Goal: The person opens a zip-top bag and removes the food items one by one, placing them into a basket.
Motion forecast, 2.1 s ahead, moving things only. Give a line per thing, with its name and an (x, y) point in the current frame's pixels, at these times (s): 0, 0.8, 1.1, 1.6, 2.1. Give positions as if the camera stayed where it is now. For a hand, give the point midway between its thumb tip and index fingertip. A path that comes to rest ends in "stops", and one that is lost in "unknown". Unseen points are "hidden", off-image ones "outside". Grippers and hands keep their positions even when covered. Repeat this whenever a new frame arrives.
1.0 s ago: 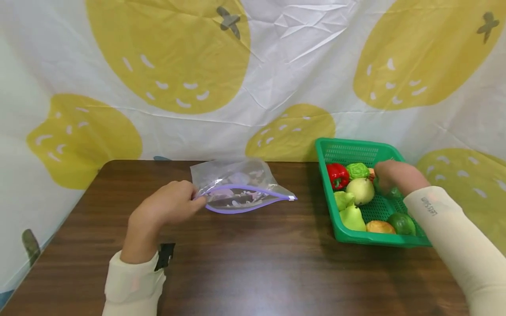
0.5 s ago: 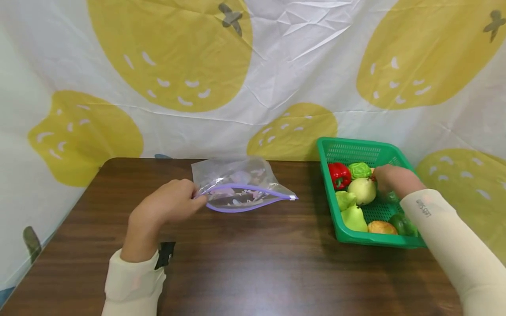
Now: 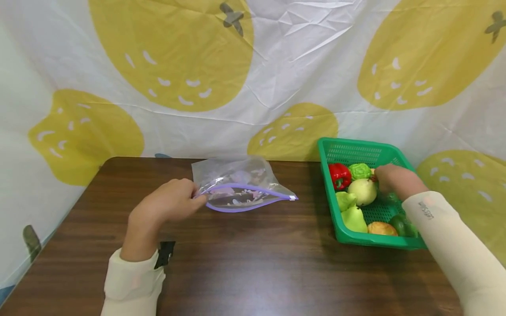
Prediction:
clear zip-top bag with purple seal: (238, 182) (238, 182) (240, 185) (219, 190) (171, 190)
left hand: (198, 199) (203, 201) (202, 207) (174, 213) (122, 219)
right hand: (369, 186) (312, 177) (286, 188) (293, 181) (290, 181)

